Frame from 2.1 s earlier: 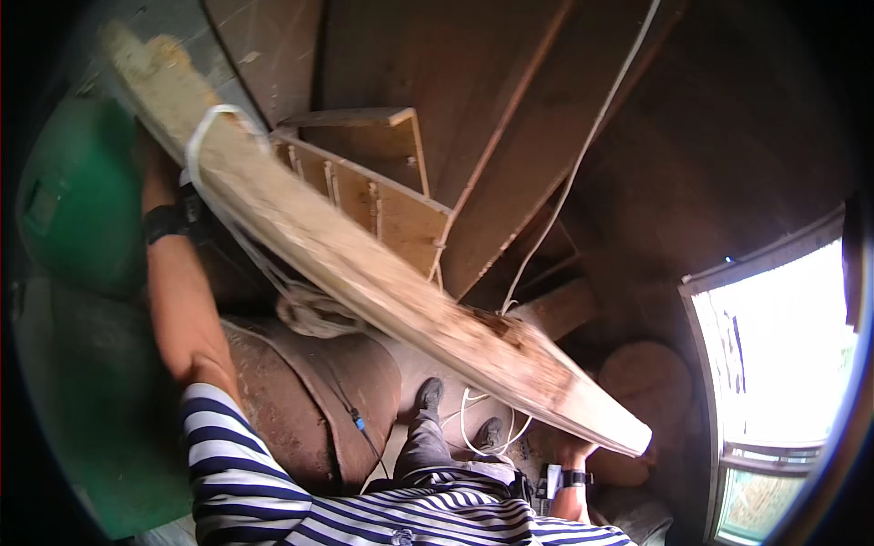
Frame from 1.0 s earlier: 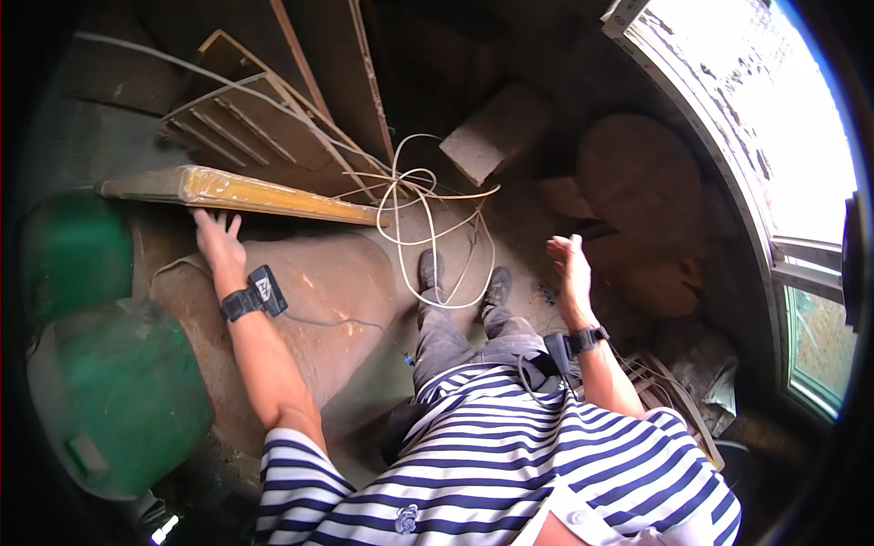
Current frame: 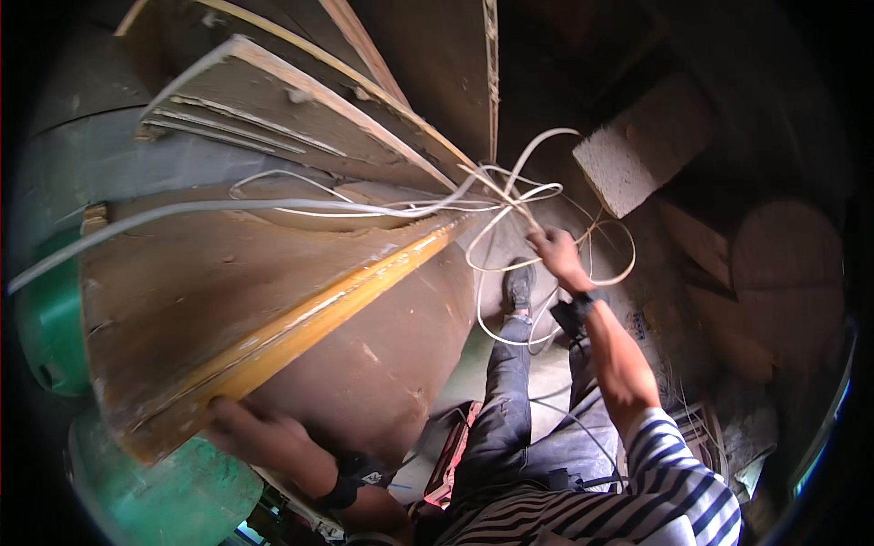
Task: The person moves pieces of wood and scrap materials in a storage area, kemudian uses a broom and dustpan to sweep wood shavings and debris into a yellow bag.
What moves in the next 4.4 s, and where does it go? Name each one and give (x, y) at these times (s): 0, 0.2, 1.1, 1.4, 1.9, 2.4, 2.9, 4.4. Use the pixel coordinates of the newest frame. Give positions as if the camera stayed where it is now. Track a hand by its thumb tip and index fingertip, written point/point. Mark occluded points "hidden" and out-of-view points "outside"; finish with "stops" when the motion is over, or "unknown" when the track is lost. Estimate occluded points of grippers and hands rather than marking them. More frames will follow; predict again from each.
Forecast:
yellow-edged wooden panel: (246, 314) (226, 310) (227, 284) (256, 288) stops
tangle of white edging strips: (526, 225) (555, 222) (819, 394) (811, 394) (766, 420) (765, 427) (723, 414) (711, 407)
long white cable: (232, 206) (232, 206) (232, 206) (232, 206) (360, 170) (367, 375) (562, 221) (763, 448)
left hand: (198, 410)/(184, 391) (226, 399)/(194, 387) (213, 362)/(174, 322) (474, 329)/(359, 256) (510, 156)/(477, 113) (484, 353)/(482, 343) (636, 247)/(619, 241) (674, 465)/(686, 466)
right hand: (530, 233)/(533, 237) (619, 230)/(614, 248) unknown

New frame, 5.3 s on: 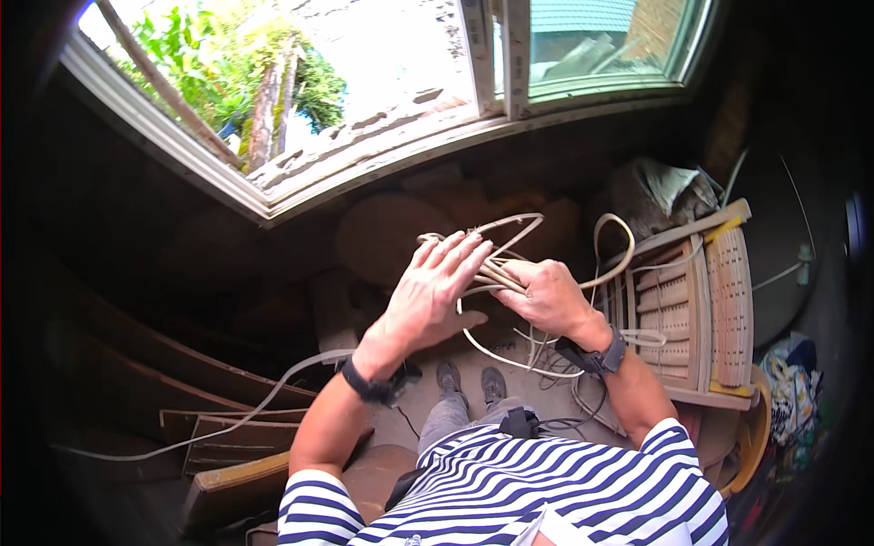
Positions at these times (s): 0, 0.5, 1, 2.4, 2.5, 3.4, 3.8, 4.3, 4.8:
tangle of white edging strips: (512, 273) (336, 224) (422, 127) (347, 181) stops
round wooden board: (389, 239) (389, 239) (389, 239) (389, 239) (389, 239) (406, 308) (381, 336) (231, 422) hidden
left hand: (478, 311)/(487, 250) (134, 58)/(124, 72) (228, 30)/(223, 39) (227, 198)/(205, 175) (226, 201)/(203, 180) (388, 338)/(358, 325) (336, 359)/(332, 350) (187, 443)/(185, 431) (307, 432)/(301, 422)
right hand: (500, 292)/(511, 283) (561, 209)/(566, 186) (502, 281)/(525, 261) (433, 224)/(448, 212) (434, 224)/(449, 212) (400, 294)/(391, 288) (363, 337)/(350, 328) (440, 334)/(447, 319) (491, 267)/(505, 258)

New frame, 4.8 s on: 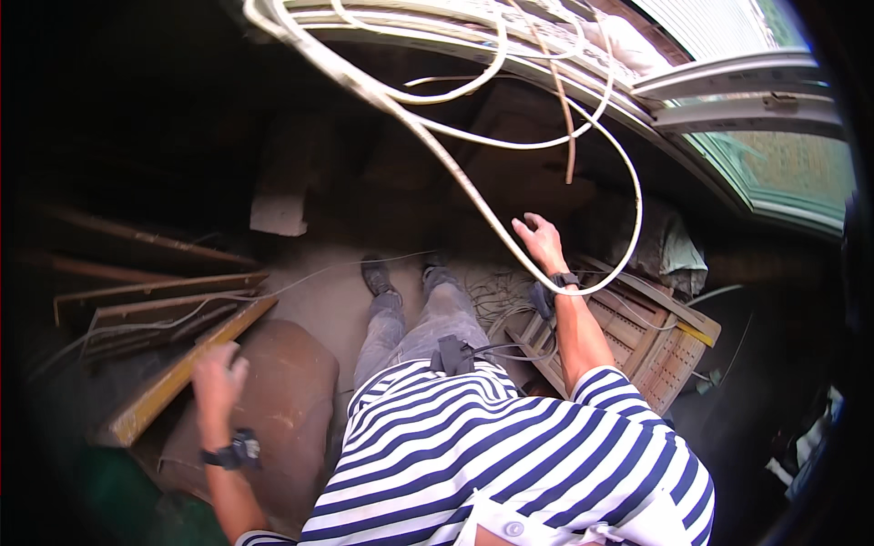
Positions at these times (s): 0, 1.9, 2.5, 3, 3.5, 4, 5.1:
dark plank and worn plywood sheet: hidden (447, 192) (233, 178) (166, 146) (101, 226) (156, 315) (73, 285)
left hand: (237, 366)/(229, 349) (384, 256)/(353, 232) (204, 344)/(170, 318) (178, 480)/(124, 428) (166, 541)/(109, 475) (183, 474)/(172, 462) (260, 509)/(257, 509)
right hand: (516, 223)/(528, 215) (489, 232)/(485, 144) (406, 220)/(391, 158) (275, 346)/(258, 302) (269, 366)/(235, 316) (248, 397)/(224, 366) (90, 358)/(80, 324)

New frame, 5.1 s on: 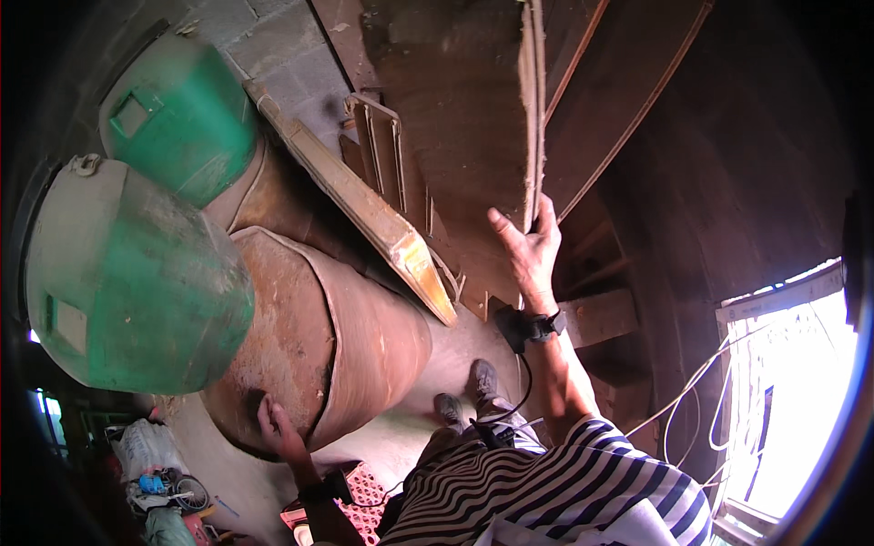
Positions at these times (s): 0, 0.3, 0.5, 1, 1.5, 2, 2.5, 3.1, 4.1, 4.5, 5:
yellow-edged wooden panel: (362, 205) (362, 205) (362, 205) (362, 205) (362, 205) (392, 259) (404, 265) (428, 298) stops
dark plank and worn plywood sheet: (471, 123) (406, 102) (394, 94) (412, 168) stops
stack of yellow-brown chipboard scraps: hidden hidden hidden hidden (623, 491) (623, 491) (623, 491) (623, 491) (623, 491) (604, 495) (592, 495)
broken pale chipboard pieces: hidden hidden hidden hidden (613, 413) (613, 413) (613, 413) (613, 413) (602, 431) (582, 433) (573, 428)
left hand: (275, 407)/(265, 396) (276, 412)/(271, 407) (283, 412)/(278, 409) (281, 408)/(275, 404) (315, 386)/(302, 362) (370, 227)/(354, 226) (387, 271)/(375, 250) (546, 478)/(551, 467) (635, 442)/(648, 432) (618, 451)/(625, 446) (604, 447)/(602, 444)
right hand: (493, 216)/(519, 194) (439, 170)/(462, 145) (417, 151)/(433, 133) (506, 276)/(507, 280) (507, 399)/(506, 402) (547, 491)/(540, 490) (560, 492)/(556, 490) (596, 516)/(605, 516) (611, 495)/(620, 491) (602, 506)/(613, 505) (606, 512)/(583, 508)

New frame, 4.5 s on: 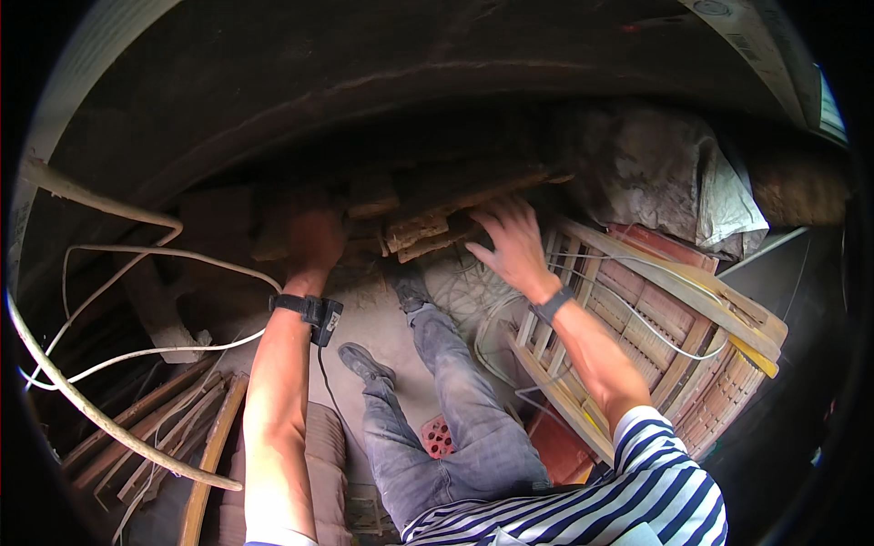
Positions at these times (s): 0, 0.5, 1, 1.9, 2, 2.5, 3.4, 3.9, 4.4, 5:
stack of yellow-brown chipboard scraps: (457, 218) (458, 236) (470, 250) (497, 262) (500, 264) (505, 250) (443, 280) (322, 365) (218, 425) (196, 436)
broken pale chipboard pieces: (362, 202) (360, 210) (379, 214) (411, 258) (405, 271) (370, 360) (377, 380) (394, 394) (375, 390) (349, 414)
left hand: (342, 208)/(335, 188) (341, 228)/(337, 227) (351, 250)/(351, 239) (386, 331)/(378, 307) (377, 368)/(365, 342) (368, 465)/(353, 457) (402, 466)/(399, 466) (431, 467)/(429, 467) (421, 471)/(412, 465) (389, 484)/(366, 481)
right hand: (478, 241)/(486, 214) (496, 241)/(486, 249) (483, 250)/(471, 248) (497, 260)/(492, 257) (505, 259)/(500, 255) (551, 261)/(547, 248) (513, 305)/(513, 299) (357, 389)/(349, 365) (226, 456)/(219, 438) (195, 464)/(192, 445)

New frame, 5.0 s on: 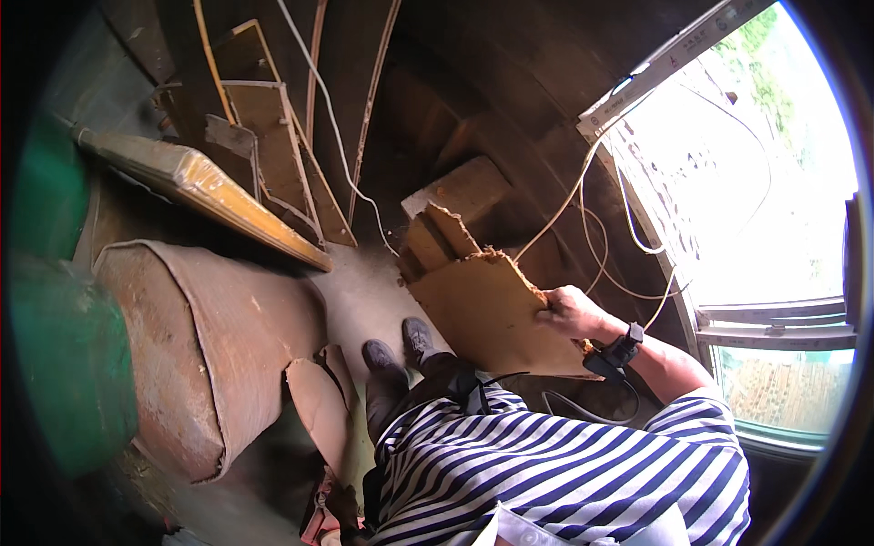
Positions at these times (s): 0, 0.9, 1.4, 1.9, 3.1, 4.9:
stack of yellow-brown chipboard scraps: (485, 300) (464, 168) (415, 127) (396, 127) stops
broken pale chipboard pieces: (325, 407) (322, 382) (314, 353) (315, 330) (318, 336) (522, 311)
left hand: (351, 488)/(326, 469) (339, 444)/(319, 427) (324, 398)/(308, 384) (313, 364)/(300, 354) (320, 416)/(312, 418) (523, 311)/(516, 307)
right hand: (538, 320)/(538, 312) (502, 150)/(505, 163) (423, 96)/(430, 98) (404, 125)/(411, 130) (449, 231)/(451, 225) (576, 396)/(578, 384)

